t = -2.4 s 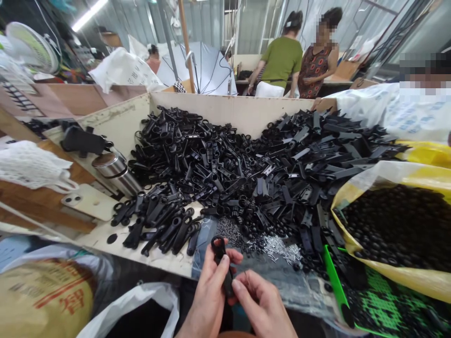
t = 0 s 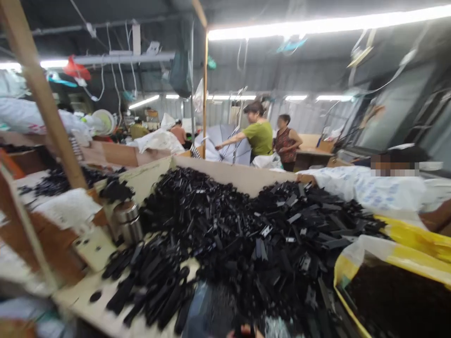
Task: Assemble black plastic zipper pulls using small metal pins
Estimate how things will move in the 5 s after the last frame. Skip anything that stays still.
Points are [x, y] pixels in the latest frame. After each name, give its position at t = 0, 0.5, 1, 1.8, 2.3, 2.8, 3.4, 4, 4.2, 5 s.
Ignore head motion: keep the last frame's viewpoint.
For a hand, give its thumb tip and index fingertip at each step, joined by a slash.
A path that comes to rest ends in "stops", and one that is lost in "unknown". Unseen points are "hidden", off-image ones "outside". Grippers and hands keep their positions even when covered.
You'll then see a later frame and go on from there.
black plastic zipper pull: hidden hidden [161, 294] outside outside outside outside outside outside outside
thin metal pick tool: hidden hidden [217, 267] [220, 274] hidden hidden hidden hidden outside hidden

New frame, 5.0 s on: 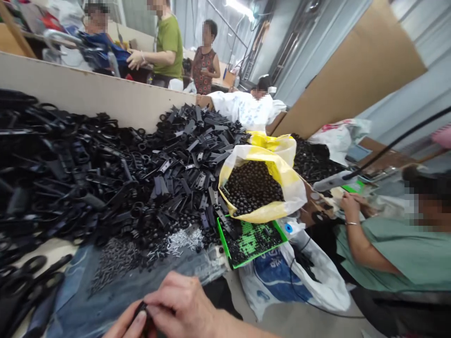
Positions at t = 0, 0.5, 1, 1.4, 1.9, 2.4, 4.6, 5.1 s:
black plastic zipper pull: [142, 317] [129, 319] [113, 321] outside outside outside [84, 320] outside
right hand: [144, 314]/[140, 305] [138, 337]/[139, 288] [107, 326]/[111, 303] [111, 325]/[109, 325] [112, 337]/[104, 329] [135, 335]/[131, 316] [105, 299]/[121, 301] [143, 262]/[140, 265]

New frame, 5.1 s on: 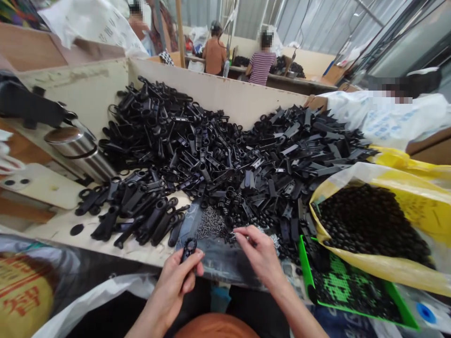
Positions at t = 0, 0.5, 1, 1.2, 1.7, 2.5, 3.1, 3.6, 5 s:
black plastic zipper pull: [188, 253] [198, 253] [205, 254] [205, 257] [207, 263] [213, 266] [219, 266] [221, 260] [214, 263]
thin metal pick tool: [236, 234] [235, 245] [235, 257] [235, 260] [234, 266] [236, 264] [237, 264] [236, 266] [220, 268]
left hand: [206, 250]/[202, 256] [213, 249]/[211, 260] [223, 251]/[218, 259] [223, 252]/[219, 262] [223, 260]/[219, 269] [226, 259]/[221, 269] [226, 282]/[214, 254] [225, 276]/[228, 257] [220, 264]/[219, 277]
right hand: [238, 235]/[232, 236] [234, 243]/[231, 248] [226, 256]/[222, 261] [224, 258]/[223, 264] [225, 265]/[221, 272] [230, 265]/[227, 265] [229, 264]/[225, 262] [230, 261]/[225, 270] [233, 276]/[219, 268]

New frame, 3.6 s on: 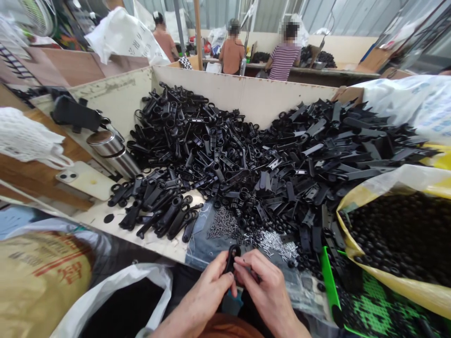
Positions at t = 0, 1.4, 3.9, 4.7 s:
black plastic zipper pull: [231, 260] [224, 262] [213, 247] [221, 246]
thin metal pick tool: [247, 269] [230, 268] [258, 201] [262, 323]
flat black plastic cover piece: hidden hidden [265, 184] [238, 265]
left hand: [235, 277]/[239, 258] [230, 263]/[229, 276] [219, 248]/[220, 245] [239, 249]/[231, 235]
right hand: [240, 262]/[235, 271] [243, 277]/[229, 267] [256, 200]/[261, 207] [263, 281]/[248, 276]

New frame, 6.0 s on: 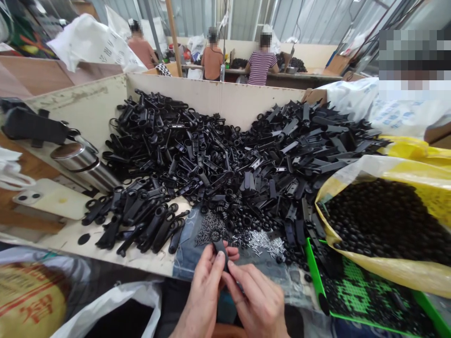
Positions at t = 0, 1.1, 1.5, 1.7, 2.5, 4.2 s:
black plastic zipper pull: [221, 254] [227, 267] [232, 260] [224, 257] hidden hidden
black plastic zipper pull: hidden hidden hidden hidden [154, 229] [217, 231]
flat black plastic cover piece: [223, 260] [225, 271] [228, 264] [222, 260] hidden hidden
left hand: [222, 252]/[226, 245] [224, 274]/[229, 265] [229, 273]/[230, 267] [219, 265]/[224, 268] [171, 230]/[168, 231] [217, 217]/[229, 211]
right hand: [232, 276]/[226, 270] [230, 258]/[230, 257] [232, 256]/[231, 255] [235, 258]/[228, 250] [205, 212]/[201, 212] [250, 235]/[250, 226]

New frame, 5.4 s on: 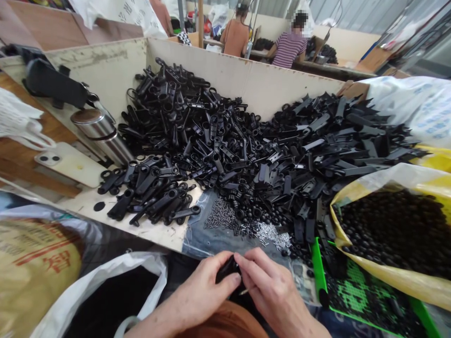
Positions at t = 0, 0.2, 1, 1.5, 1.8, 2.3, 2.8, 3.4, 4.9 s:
black plastic zipper pull: [228, 269] [229, 268] [232, 278] [237, 270] [226, 259] [223, 257] [218, 271] [201, 232] [203, 239]
thin metal pick tool: [245, 291] [261, 274] [260, 264] [259, 258] [256, 246] [246, 240] [243, 253] [219, 236] [234, 234]
left hand: [237, 275]/[244, 262] [236, 271]/[242, 265] [239, 282]/[243, 271] [235, 271]/[246, 260] [230, 267]/[231, 251] [234, 261]/[219, 247] [228, 266]/[225, 258] [209, 231]/[210, 231] [221, 235]/[217, 245]
right hand: [246, 266]/[231, 259] [245, 264]/[237, 255] [249, 278]/[241, 276] [242, 267]/[239, 252] [234, 247]/[229, 246] [231, 247]/[221, 240] [229, 262]/[218, 250] [226, 234]/[219, 239] [236, 235]/[233, 242]

